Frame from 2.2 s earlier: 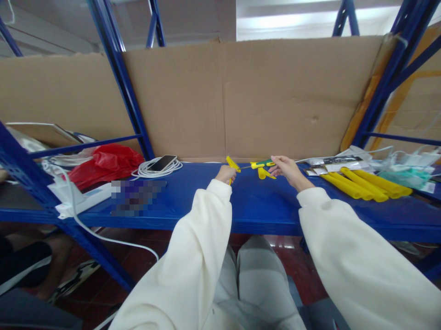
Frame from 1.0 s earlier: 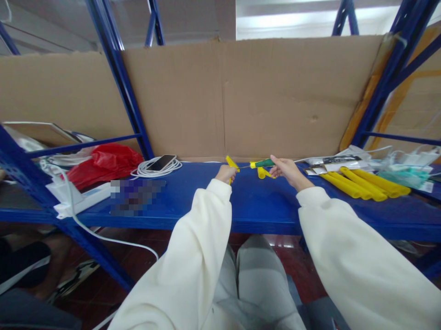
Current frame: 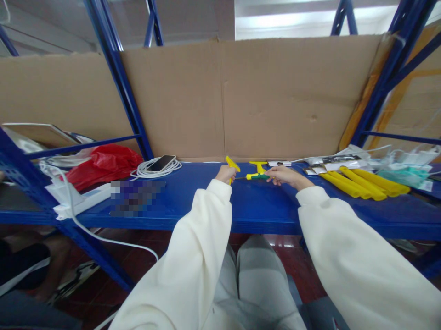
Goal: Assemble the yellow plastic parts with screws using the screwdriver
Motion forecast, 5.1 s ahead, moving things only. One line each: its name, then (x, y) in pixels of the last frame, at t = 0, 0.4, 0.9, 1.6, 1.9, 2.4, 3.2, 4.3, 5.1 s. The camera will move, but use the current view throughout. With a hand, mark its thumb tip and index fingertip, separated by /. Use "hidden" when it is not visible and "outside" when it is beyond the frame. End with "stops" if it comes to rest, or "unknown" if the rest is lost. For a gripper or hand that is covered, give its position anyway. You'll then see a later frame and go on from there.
yellow T-shaped plastic scraper with handle: (232, 168) (232, 168) (236, 168) (248, 174) (249, 172) (248, 169) (249, 167) (250, 165) (244, 165)
left hand: (238, 171)/(238, 170) (239, 169)/(238, 170) (240, 172)/(242, 172) (247, 181)/(254, 169) (247, 178)/(254, 167) (246, 174)/(252, 167) (247, 174)/(253, 166) (246, 177)/(256, 164) (247, 168)/(249, 152)
right hand: (262, 174)/(266, 176) (263, 178)/(269, 180) (290, 175)/(286, 170) (282, 169)/(280, 168) (283, 171)/(283, 170) (271, 168)/(273, 171) (254, 170)/(256, 172) (259, 167)/(258, 161) (289, 172)/(287, 168)

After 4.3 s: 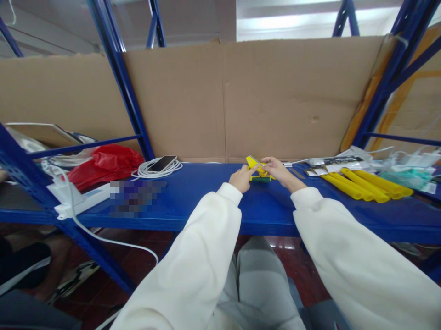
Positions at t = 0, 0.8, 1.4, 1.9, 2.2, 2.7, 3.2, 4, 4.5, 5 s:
yellow T-shaped plastic scraper with handle: (251, 166) (244, 166) (248, 175) (248, 176) (248, 178) (247, 182) (248, 181) (248, 182) (244, 180) (243, 181)
left hand: (247, 178)/(257, 165) (248, 169)/(250, 153) (254, 173)/(253, 155) (254, 173)/(253, 156) (254, 175)/(253, 159) (253, 178)/(253, 165) (256, 177)/(256, 163) (257, 175)/(257, 161) (251, 172)/(246, 160) (249, 172)/(242, 162)
right hand: (260, 168)/(259, 162) (290, 173)/(288, 169) (289, 173)/(284, 171) (287, 174)/(284, 173) (283, 175)/(283, 171) (271, 165)/(268, 168) (257, 164)/(258, 166) (256, 161)/(255, 158) (260, 171)/(262, 172) (264, 182)/(263, 176)

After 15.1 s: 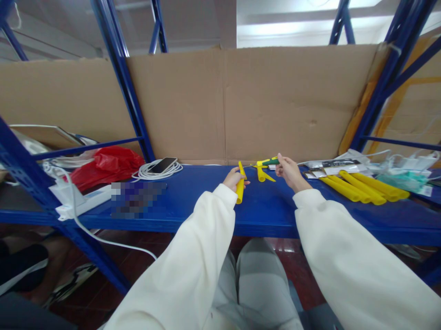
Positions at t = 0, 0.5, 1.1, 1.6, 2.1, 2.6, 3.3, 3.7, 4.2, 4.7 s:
green and yellow screwdriver: (266, 163) (266, 162) (265, 163) (266, 164) (264, 163) (265, 160) (260, 172) (259, 176) (266, 183) (262, 182)
right hand: (275, 150)/(278, 160) (272, 153)/(278, 159) (273, 151)/(275, 161) (274, 153)/(276, 164) (275, 151)/(275, 161) (278, 153)/(274, 159) (269, 163)/(267, 166) (265, 168)/(265, 172) (266, 178)/(273, 182) (271, 175)/(277, 181)

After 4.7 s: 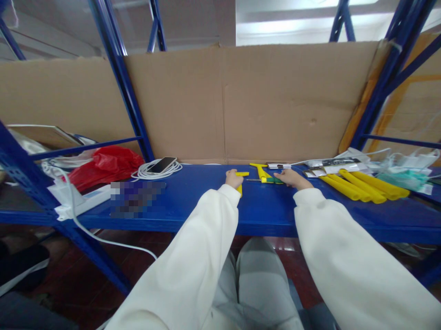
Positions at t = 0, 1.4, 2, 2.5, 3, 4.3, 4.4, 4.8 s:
black and white packaging card: (279, 166) hidden (251, 157) (240, 160) (237, 168) (243, 166) (244, 167) (246, 153)
left hand: (240, 181)/(238, 170) (242, 174)/(240, 168) (240, 157)/(241, 159) (237, 164)/(240, 165) (227, 168)/(227, 164) (246, 172)/(241, 167) (247, 172)/(242, 166) (251, 161)/(246, 151)

